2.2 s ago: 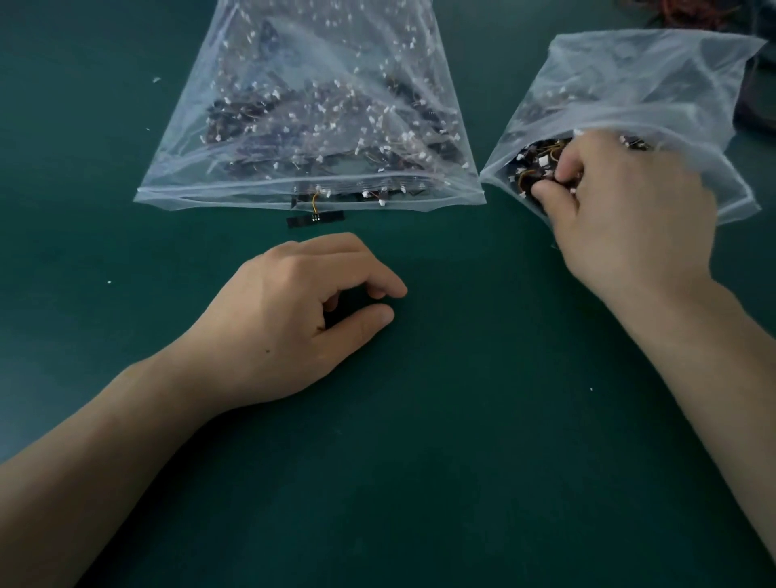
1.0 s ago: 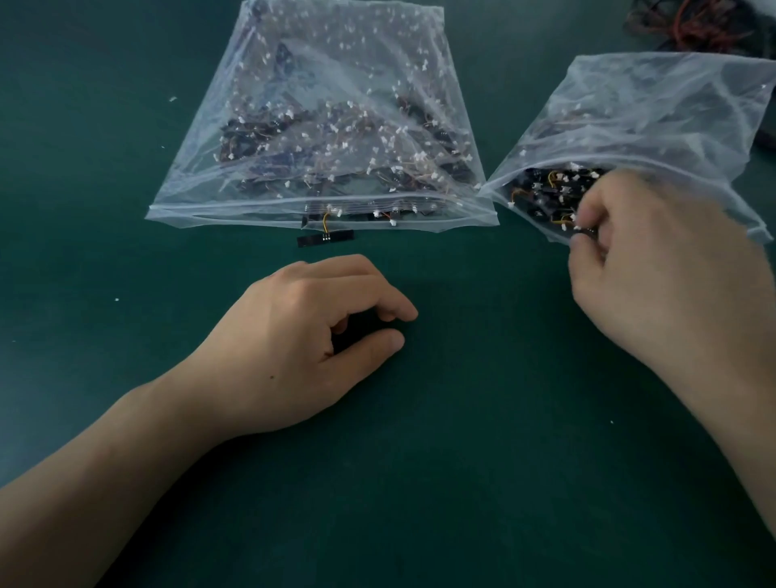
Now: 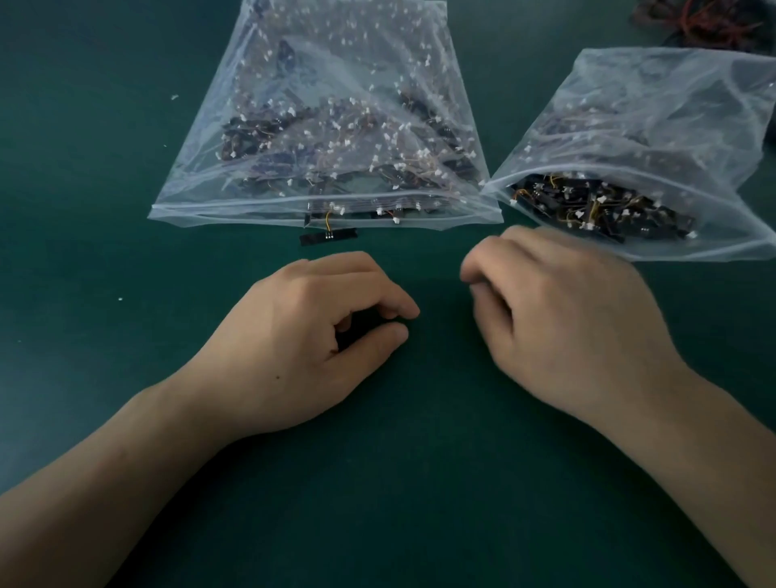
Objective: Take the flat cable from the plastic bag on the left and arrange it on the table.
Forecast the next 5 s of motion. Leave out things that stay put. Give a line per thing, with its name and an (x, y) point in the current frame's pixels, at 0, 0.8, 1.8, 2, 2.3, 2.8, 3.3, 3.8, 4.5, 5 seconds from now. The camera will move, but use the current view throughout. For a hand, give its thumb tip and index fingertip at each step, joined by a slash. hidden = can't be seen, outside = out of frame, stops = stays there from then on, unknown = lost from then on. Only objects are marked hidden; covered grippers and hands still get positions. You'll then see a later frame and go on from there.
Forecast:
black flat cable with orange wire: hidden hidden (384, 280) (372, 272) (364, 266) (408, 326) (420, 362) (420, 363) (409, 372) (414, 372)
black flat cable with orange wire: hidden hidden (461, 249) (446, 309) (452, 316) (462, 324) (468, 329) (466, 326) (462, 333) (451, 333)
left hand: (398, 323)/(410, 311) (392, 252)/(365, 186) (360, 266)/(368, 265) (372, 278)/(381, 258) (355, 261)/(366, 267) (408, 322)/(422, 318) (431, 298)/(424, 298) (424, 367)/(419, 339) (394, 353)/(409, 369) (407, 351)/(407, 357)
right hand: (486, 283)/(481, 281) (407, 268)/(420, 182) (487, 254)/(501, 262) (478, 306)/(496, 315) (476, 333)/(490, 329) (456, 330)/(450, 319) (463, 337)/(467, 336) (459, 334)/(466, 332) (464, 332)/(448, 330) (448, 331)/(468, 333)

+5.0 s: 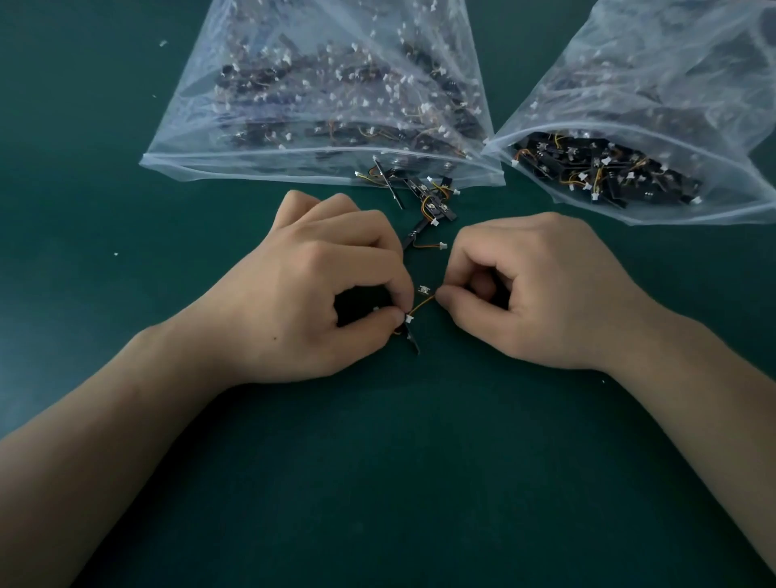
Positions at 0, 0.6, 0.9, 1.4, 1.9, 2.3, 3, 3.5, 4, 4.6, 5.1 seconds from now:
black flat cable with orange wire: (407, 332) (404, 332) (403, 334) (414, 331) (411, 336) (397, 327) (378, 334) stops
black flat cable with orange wire: (445, 295) (445, 297) (444, 298) (442, 308) (442, 312) (442, 317) (438, 332) stops
black flat cable with orange wire: hidden hidden hidden hidden hidden hidden (319, 235) (328, 246) (346, 224) (336, 244) (345, 251)
black flat cable with orange wire: (416, 233) (416, 233) (416, 233) (416, 233) (416, 233) (416, 233) (416, 233) (457, 215) (456, 247) (489, 281) (497, 267)
left hand: (400, 310)/(401, 317) (394, 282)/(403, 288) (403, 311)/(402, 311) (410, 304)/(400, 292) (402, 330)/(401, 322) (422, 342)/(398, 317) (349, 224)/(347, 213) (341, 254)/(362, 230) (338, 213)/(344, 174) (349, 241)/(364, 231) (339, 234)/(360, 235)
right hand: (443, 292)/(462, 295) (436, 295)/(487, 307) (461, 300)/(444, 290) (444, 312)/(444, 298) (446, 318)/(449, 300) (441, 318)/(446, 301) (454, 246)/(448, 233) (485, 213)/(488, 231) (464, 233)/(462, 230) (495, 246)/(454, 231) (491, 194)/(482, 228)

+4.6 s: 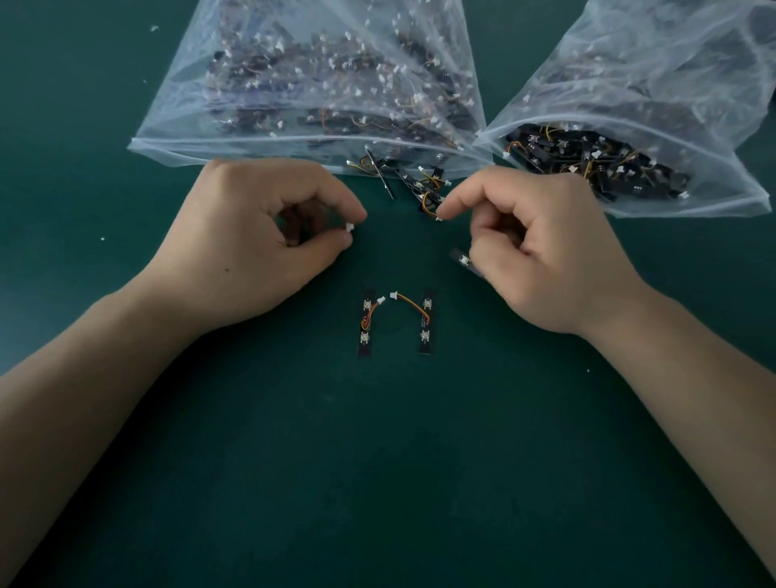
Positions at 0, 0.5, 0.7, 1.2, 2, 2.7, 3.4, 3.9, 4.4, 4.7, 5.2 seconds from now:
black flat cable with orange wire: (427, 320) (427, 320) (427, 320) (427, 320) (427, 320) (427, 320) (424, 320) (409, 320) stops
black flat cable with orange wire: (325, 232) (335, 239) (333, 233) (332, 267) (331, 309) (328, 316) (331, 317) (331, 313) (329, 310) (336, 313) (331, 316)
black flat cable with orange wire: (477, 269) (485, 255) (481, 284) (478, 308) (467, 300) (454, 317) (438, 317) (425, 316) (436, 322) stops
left hand: (339, 229)/(353, 218) (329, 222)/(350, 223) (330, 223)/(347, 216) (315, 244)/(344, 242) (330, 278)/(322, 258) (341, 291)/(332, 288) (343, 292)/(334, 285) (356, 284)/(342, 283) (340, 307)/(349, 284) (348, 308)/(352, 282) (372, 314)/(349, 283)
right hand: (483, 235)/(444, 220) (481, 183)/(471, 218) (463, 229)/(439, 236) (485, 290)/(428, 279) (444, 237)/(486, 269) (443, 293)/(470, 295) (425, 298)/(451, 291) (414, 293)/(445, 288) (424, 297)/(443, 293) (423, 296)/(454, 297) (460, 303)/(453, 306)

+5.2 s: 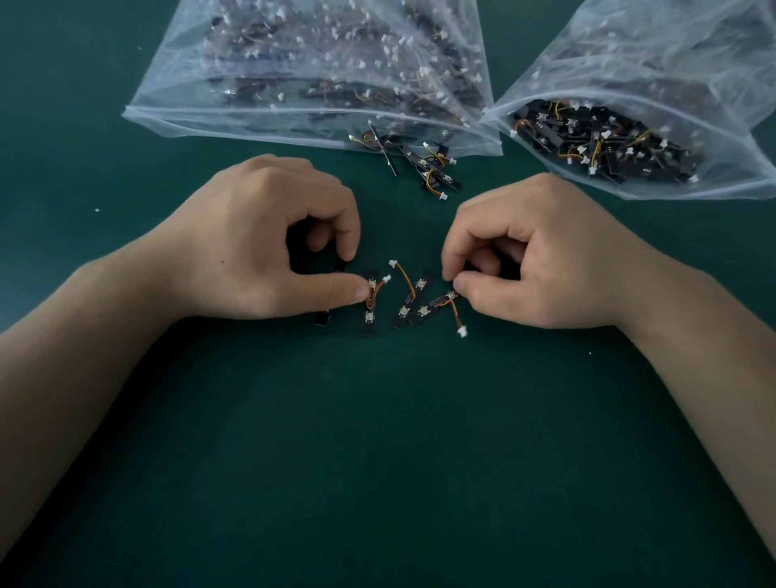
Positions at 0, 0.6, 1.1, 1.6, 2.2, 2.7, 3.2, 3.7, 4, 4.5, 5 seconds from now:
black flat cable with orange wire: (411, 298) (403, 313) (396, 309) (396, 309) (396, 309) (397, 308) (397, 295) (407, 302) stops
black flat cable with orange wire: (438, 303) (432, 301) (433, 296) (439, 302) (442, 308) (442, 308) (442, 308) (442, 308) (442, 307) (437, 305) (426, 314)
left hand: (372, 292)/(349, 260) (378, 284)/(346, 260) (377, 284)/(350, 257) (357, 228)/(340, 250) (365, 235)/(346, 255) (367, 240)/(351, 257) (366, 260)/(355, 264) (358, 269)/(356, 265) (327, 264)/(353, 261) (317, 258)/(355, 261) (342, 261)/(355, 262)
right hand: (462, 283)/(454, 286) (448, 269)/(417, 284) (456, 269)/(426, 278) (452, 280)/(432, 290) (409, 263)/(437, 270) (400, 283)/(414, 278) (416, 285)/(415, 285) (428, 276)/(411, 275) (453, 282)/(416, 257) (448, 286)/(406, 257) (439, 280)/(406, 257)

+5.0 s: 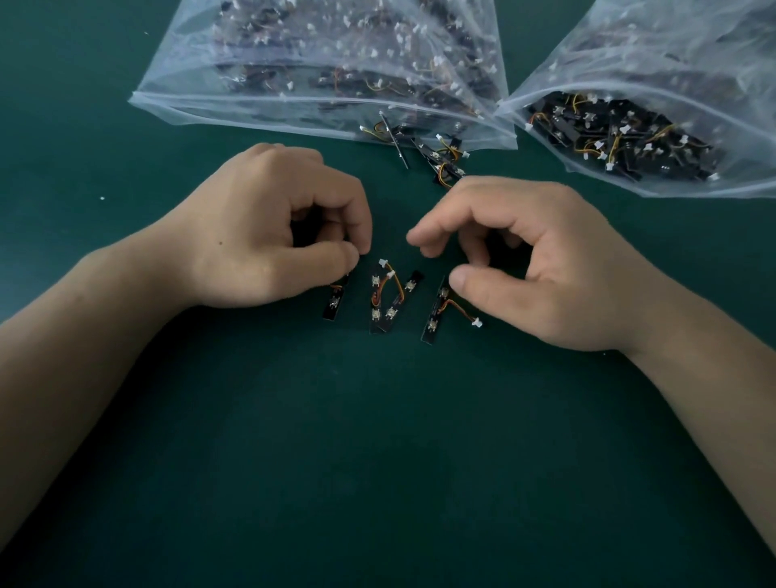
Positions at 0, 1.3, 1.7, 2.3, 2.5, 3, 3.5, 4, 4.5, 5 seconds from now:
black flat cable with orange wire: (401, 298) (401, 298) (401, 298) (419, 289) stops
black flat cable with orange wire: (438, 310) (441, 311) (444, 305) (449, 290) stops
black flat cable with orange wire: hidden hidden hidden hidden hidden hidden hidden (494, 159) (490, 228) (500, 241)
black flat cable with orange wire: (395, 142) (395, 142) (395, 142) (395, 142) (395, 142) (395, 142) (378, 177) (367, 176) (368, 184) (371, 187)
left hand: (353, 254)/(365, 255) (382, 270)/(370, 260) (381, 263)/(377, 249) (404, 262)/(417, 247) (389, 211)/(416, 173) (377, 180)/(405, 173) (382, 184)/(400, 175) (352, 138)/(381, 139) (369, 191)/(393, 166) (359, 189)/(387, 184)
right hand: (451, 276)/(418, 251) (440, 243)/(442, 251) (442, 305)/(449, 276) (470, 214)/(460, 206) (465, 198)/(451, 188) (490, 184)/(491, 188) (481, 197)/(464, 185) (484, 162)/(488, 160) (507, 205)/(466, 201) (514, 220)/(472, 221)

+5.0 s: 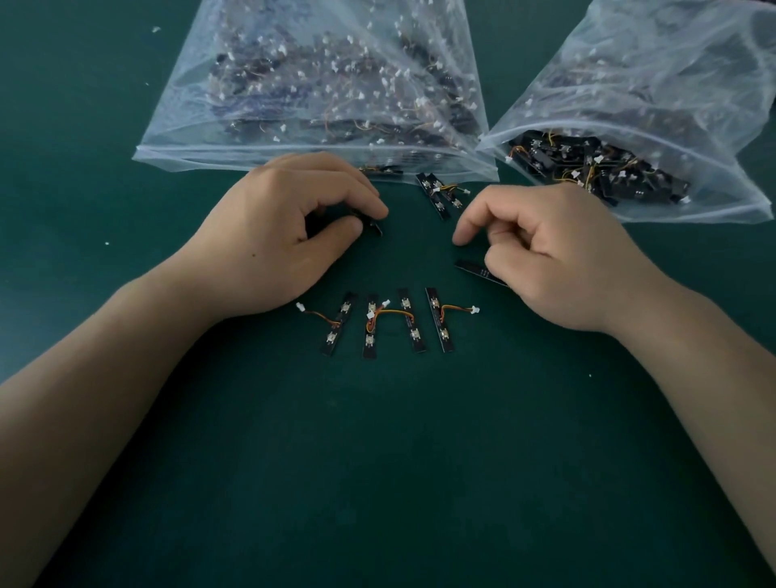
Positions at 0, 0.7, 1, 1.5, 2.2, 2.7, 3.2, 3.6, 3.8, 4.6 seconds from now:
black flat cable with orange wire: (439, 319) (439, 319) (441, 281) (444, 274) (448, 318) (445, 324) stops
black flat cable with orange wire: (485, 273) (486, 289) (506, 242) (499, 290) (499, 290) (492, 290) (474, 320) stops
black flat cable with orange wire: (363, 222) (366, 227) (365, 228) (365, 229) (366, 230) (365, 229) (339, 186) (341, 207) (345, 216) (374, 202)
left hand: (351, 225)/(378, 219) (349, 223)/(373, 217) (352, 224)/(374, 215) (357, 228)/(374, 215) (355, 226)/(374, 215) (355, 228)/(374, 215) (333, 185)/(364, 161) (343, 193)/(364, 181) (348, 203)/(366, 187) (367, 198)/(363, 174)
right hand: (498, 250)/(459, 252) (485, 283)/(466, 263) (515, 248)/(535, 246) (454, 271)/(450, 241) (447, 335)/(431, 288) (499, 291)/(485, 277) (494, 286)/(472, 248) (469, 311)/(471, 300) (467, 311)/(471, 306) (447, 237)/(446, 205)

